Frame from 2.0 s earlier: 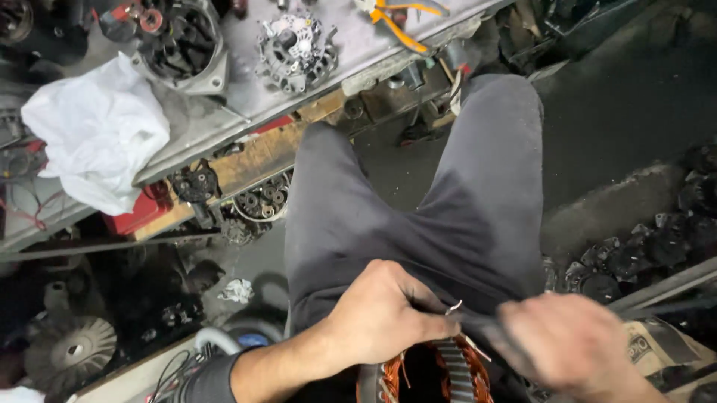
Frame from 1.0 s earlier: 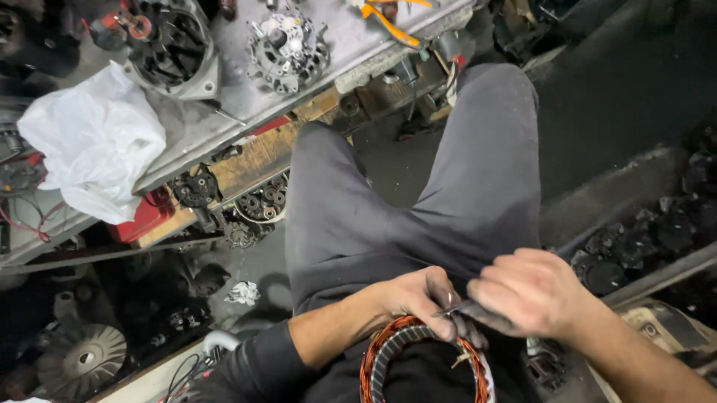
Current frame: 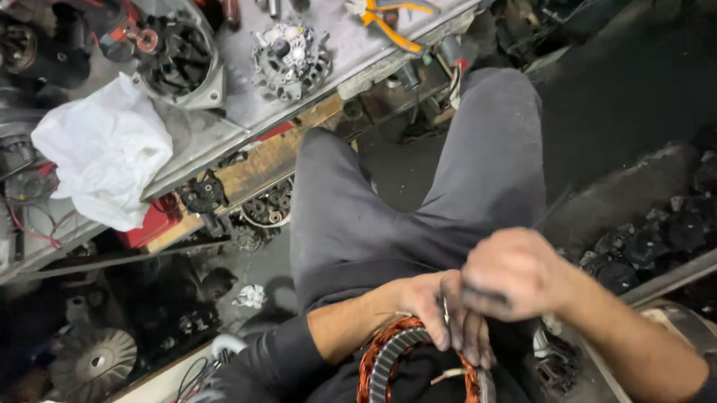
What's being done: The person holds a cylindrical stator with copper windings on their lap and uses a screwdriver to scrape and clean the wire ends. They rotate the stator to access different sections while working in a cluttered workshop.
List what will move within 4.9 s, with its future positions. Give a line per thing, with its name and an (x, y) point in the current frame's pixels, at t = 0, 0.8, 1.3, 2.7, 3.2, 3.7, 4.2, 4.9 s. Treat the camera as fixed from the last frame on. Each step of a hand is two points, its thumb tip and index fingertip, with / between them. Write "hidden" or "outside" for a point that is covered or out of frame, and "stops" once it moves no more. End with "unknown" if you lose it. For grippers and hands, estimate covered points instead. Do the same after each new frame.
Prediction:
stator with copper windings: (426, 365) (427, 369) (426, 366) (411, 349) (443, 320) (519, 202) (503, 131) (457, 162)
blue-grey hacksaw blade: (499, 280) hidden hidden (521, 282) (577, 245) (644, 208) (572, 162) (497, 99)
left hand: (431, 343)/(452, 345) (438, 353)/(453, 351) (443, 350)/(458, 346) (392, 305)/(435, 315) (394, 190)/(435, 223) (537, 182)/(535, 164) (465, 99)/(474, 103) (444, 120)/(450, 124)
right hand: (463, 290)/(481, 280) (480, 289)/(499, 281) (486, 298)/(510, 286) (510, 345)/(484, 321) (507, 341)/(477, 333) (544, 244)/(537, 216) (491, 187)/(476, 145) (496, 98)/(505, 84)

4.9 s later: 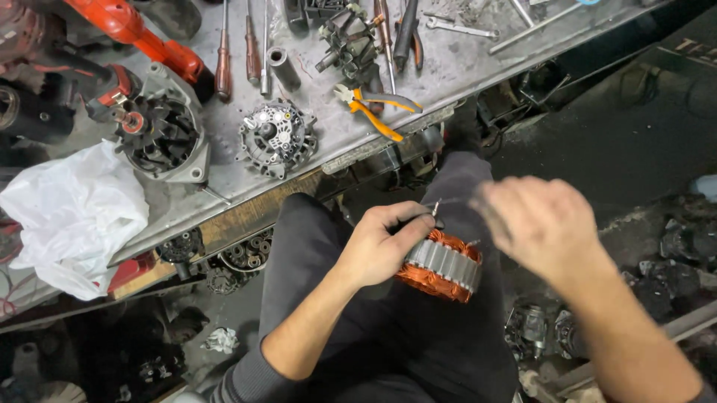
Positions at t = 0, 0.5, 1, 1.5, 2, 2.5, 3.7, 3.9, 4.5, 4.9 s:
stator with copper windings: (440, 266) (424, 294) (465, 293) (465, 273) (468, 275) (461, 267) (480, 277) (483, 284) (469, 273) (481, 270)
blue-grey hacksaw blade: (482, 206) (534, 263) (531, 331) (525, 298) (526, 294) (502, 308) (508, 305) (500, 302) (506, 292) (517, 280)
left hand: (430, 224)/(435, 224) (401, 273)/(416, 247) (433, 304)/(427, 266) (442, 225)/(454, 209) (450, 246)/(457, 218) (440, 221)/(439, 212) (459, 301)/(496, 278) (466, 289)/(514, 270) (468, 285)/(484, 240) (466, 266)/(478, 228)
right hand: (481, 204)/(491, 193) (510, 269)/(522, 253) (491, 325)/(537, 286) (488, 309)/(524, 267) (474, 310)/(520, 276) (454, 317)/(506, 282) (455, 313)/(510, 284) (457, 315)/(511, 274) (460, 309)/(514, 271) (460, 298)/(513, 254)

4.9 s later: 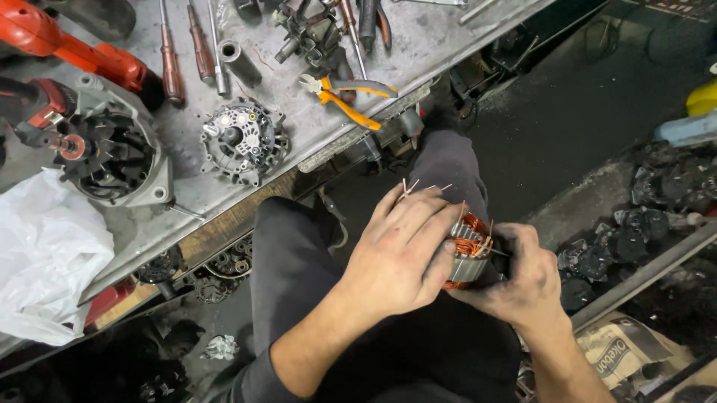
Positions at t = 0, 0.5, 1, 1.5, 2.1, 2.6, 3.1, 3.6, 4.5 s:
stator with copper windings: (462, 251) (462, 240) (469, 228) (474, 224) (472, 221) (459, 235) (472, 239) (477, 218) (486, 239)
blue-grey hacksaw blade: (500, 254) (538, 258) (564, 208) (588, 177) (533, 232) (551, 245) (569, 241) (554, 207) (535, 186)
left hand: (446, 251)/(453, 209) (457, 226)/(462, 205) (496, 233)/(481, 227) (518, 234)/(498, 233) (518, 250)/(509, 232) (530, 271)/(521, 246) (543, 268)/(531, 250) (510, 240)/(499, 226) (491, 223)/(487, 210)
right hand: (444, 278)/(493, 228) (539, 264)/(535, 243) (552, 206)/(579, 220) (580, 187)/(617, 217) (531, 234)/(570, 251) (539, 238)/(576, 262) (559, 240)/(592, 269) (545, 207)/(561, 230) (529, 189)/(546, 211)

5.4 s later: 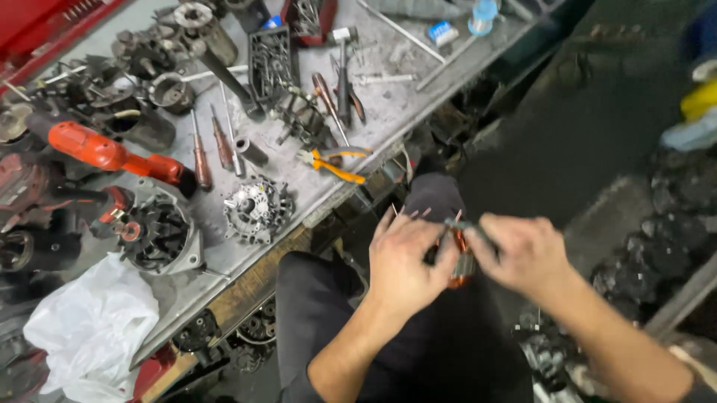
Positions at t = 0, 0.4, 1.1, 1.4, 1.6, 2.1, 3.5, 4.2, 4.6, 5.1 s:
stator with copper windings: (450, 257) (442, 250) (402, 249) (399, 263) (395, 260) (396, 260) (391, 252) (402, 257) (403, 263) (398, 246)
blue-grey hacksaw blade: (470, 229) (469, 223) (425, 252) (452, 207) (449, 198) (417, 218) (418, 204) (417, 207) (440, 178) (459, 165)
left hand: (449, 245)/(445, 235) (435, 227)/(434, 218) (386, 222)/(385, 212) (408, 223)/(403, 213) (406, 224)/(405, 214) (395, 222)/(397, 212) (382, 209)/(384, 198) (397, 214)/(397, 201) (399, 222)/(397, 208) (405, 224)/(401, 210)
right hand: (468, 228)/(489, 236) (464, 227)/(480, 231) (390, 286)/(417, 256) (425, 222)/(440, 203) (425, 213)/(440, 201) (418, 222)/(420, 205) (411, 203)/(435, 211) (420, 213)/(441, 218) (446, 194)/(450, 190) (462, 174)/(488, 188)

